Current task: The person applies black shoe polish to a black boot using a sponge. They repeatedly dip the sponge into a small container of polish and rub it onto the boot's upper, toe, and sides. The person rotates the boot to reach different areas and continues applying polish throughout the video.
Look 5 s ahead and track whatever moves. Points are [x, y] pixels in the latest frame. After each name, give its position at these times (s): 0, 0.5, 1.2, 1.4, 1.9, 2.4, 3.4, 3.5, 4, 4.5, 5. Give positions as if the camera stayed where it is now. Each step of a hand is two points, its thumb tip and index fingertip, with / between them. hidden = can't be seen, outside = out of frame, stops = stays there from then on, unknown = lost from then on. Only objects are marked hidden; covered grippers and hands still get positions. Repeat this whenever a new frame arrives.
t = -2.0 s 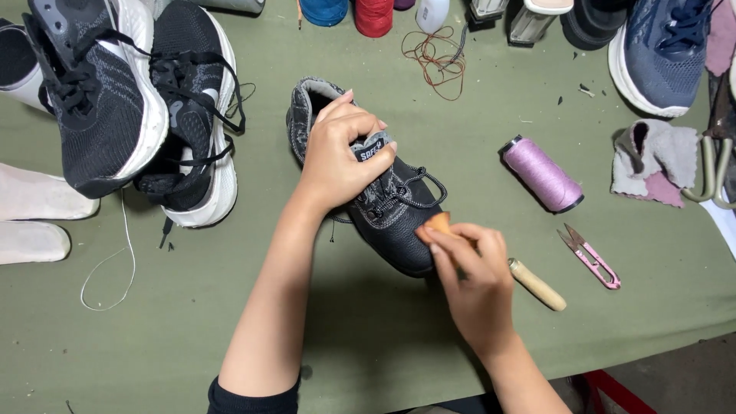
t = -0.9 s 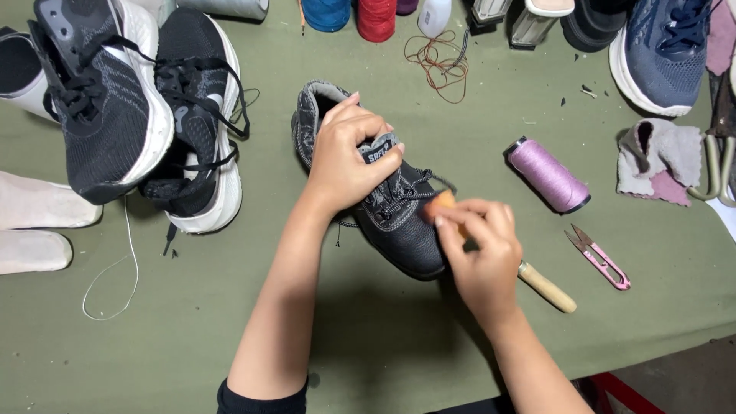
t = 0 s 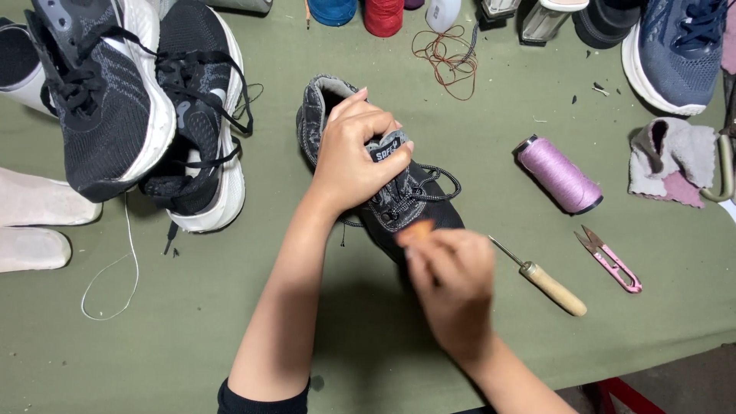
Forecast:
orange sponge: [417, 235] [395, 236] [392, 228] [451, 225] [428, 249] [439, 260] [391, 242] [408, 254] [431, 247] [428, 247] [416, 259]
right hand: [419, 242]/[418, 240] [388, 245]/[386, 241] [386, 236]/[382, 234] [443, 238]/[439, 236] [424, 262]/[422, 255] [436, 274]/[424, 265] [394, 257]/[386, 251] [411, 266]/[400, 260] [430, 259]/[424, 254] [426, 259]/[421, 256] [417, 264]/[413, 266]

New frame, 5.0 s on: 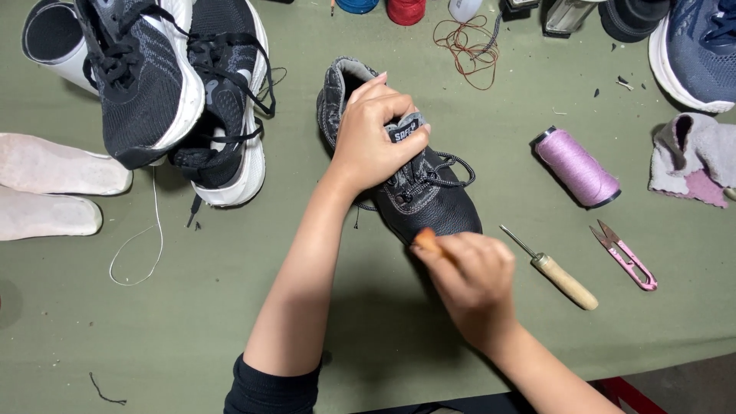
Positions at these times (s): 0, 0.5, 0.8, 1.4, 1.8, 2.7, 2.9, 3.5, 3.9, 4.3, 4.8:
black leather boot: [401, 173] [402, 171] [409, 170] [428, 145] [427, 144] stops
orange sponge: [428, 241] [422, 242] [512, 242] [514, 215] [502, 216] [513, 208] [524, 202] [577, 196] [497, 196] [456, 169] [449, 169]
left hand: [424, 128]/[402, 133] [426, 126]/[401, 133] [447, 116]/[412, 119] [488, 85]/[454, 95] [490, 83]/[456, 94] [488, 83]/[456, 94] [489, 84]/[457, 94] [490, 82]/[458, 95] [493, 82]/[462, 91] stops
right hand: [428, 247]/[424, 248] [425, 251]/[416, 251] [505, 255]/[505, 243] [492, 224]/[496, 216] [482, 218]/[485, 220] [495, 208]/[497, 215] [501, 204]/[504, 209] [555, 193]/[560, 193] [481, 208]/[483, 208] [455, 169]/[463, 180] [449, 169]/[460, 184]

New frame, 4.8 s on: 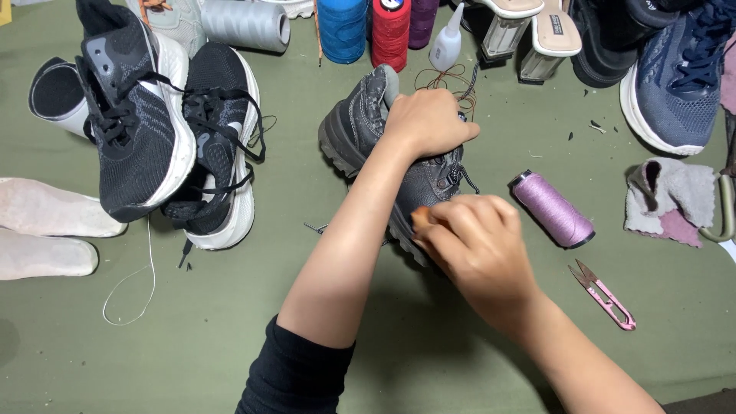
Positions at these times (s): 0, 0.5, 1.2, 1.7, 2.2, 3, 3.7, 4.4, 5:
black leather boot: [411, 178] [412, 177] [416, 176] [418, 177] [412, 177] [409, 177] [389, 201] [380, 220] [377, 212]
orange sponge: [423, 219] [438, 235] [446, 228] [468, 216] [435, 196] [415, 204] [460, 257] [446, 262] [492, 282]
left hand: [472, 128]/[444, 134] [473, 127]/[445, 135] [478, 124]/[451, 133] [479, 125]/[453, 133] [474, 128]/[445, 136] [475, 133]/[458, 119] [446, 151]/[418, 156] [405, 186]/[395, 177] [416, 203]/[413, 210]
right hand: [423, 218]/[433, 233] [438, 231]/[447, 245] [440, 238]/[446, 241] [453, 224]/[459, 221] [427, 212]/[434, 212] [410, 216]/[421, 220] [450, 271]/[449, 262] [432, 270]/[434, 267] [479, 293]/[482, 288]

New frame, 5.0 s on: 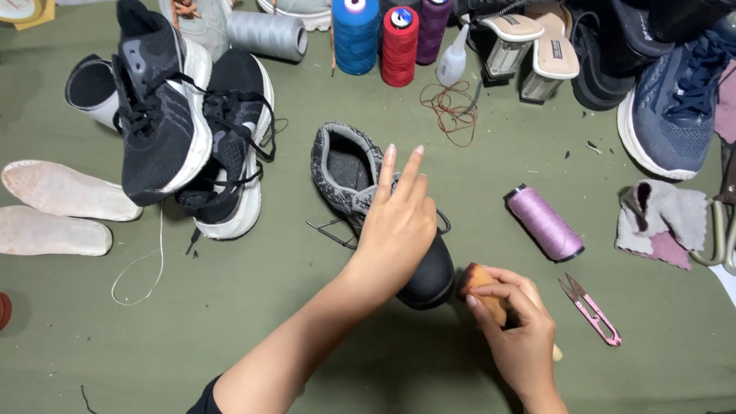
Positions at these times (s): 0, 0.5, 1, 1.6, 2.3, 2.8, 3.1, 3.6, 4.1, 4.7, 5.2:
black leather boot: [379, 214] [379, 214] [379, 214] [362, 231] [368, 223] stops
orange sponge: [485, 291] [461, 271] [457, 285] [444, 297] [425, 250] [417, 252] [419, 241] [412, 256] [438, 279] [419, 315] [370, 359]
left hand: [417, 210]/[414, 217] [419, 207]/[430, 212] [397, 178]/[402, 169] [336, 215]/[321, 186] [361, 198]/[353, 187] [365, 201]/[353, 186] [363, 202]/[351, 187] [364, 202]/[354, 192] [371, 197]/[345, 203] [368, 201]/[345, 207] [361, 202]/[352, 189]
right hand: [473, 301]/[475, 297] [455, 284]/[457, 279] [445, 287]/[446, 284] [433, 301]/[434, 296] [409, 257]/[413, 252] [403, 263]/[405, 259] [402, 252]/[407, 251] [398, 265]/[401, 263] [426, 288]/[428, 287] [414, 327]/[421, 320] [378, 368]/[376, 363]

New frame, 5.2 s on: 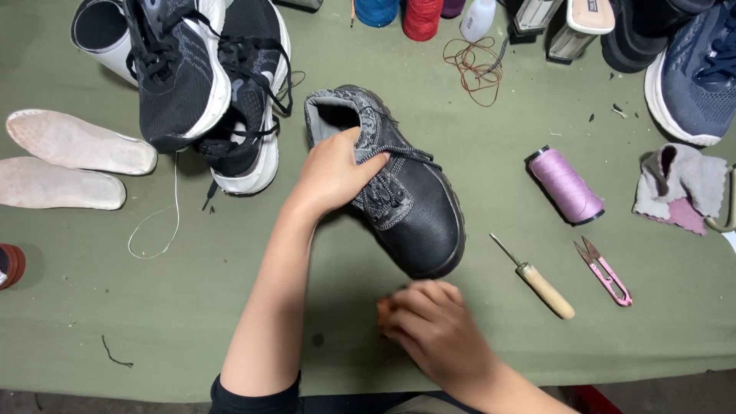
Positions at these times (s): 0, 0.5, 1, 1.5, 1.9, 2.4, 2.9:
black leather boot: [390, 182] [377, 183] [351, 193] [338, 197] [336, 195] [349, 194] [339, 197]
orange sponge: [388, 309] [436, 226] [397, 221] [390, 228] [371, 238] [409, 241] [410, 258]
left hand: [382, 155]/[371, 143] [373, 161]/[366, 154] [328, 182]/[309, 167] [349, 156]/[333, 154] [255, 185]/[271, 180] [184, 197]/[253, 177] [282, 171]/[289, 207]
right hand: [396, 318]/[394, 313] [422, 233]/[427, 230] [387, 228]/[391, 229] [381, 237]/[386, 237] [368, 253]/[369, 255] [400, 254]/[400, 252] [402, 274]/[405, 274]

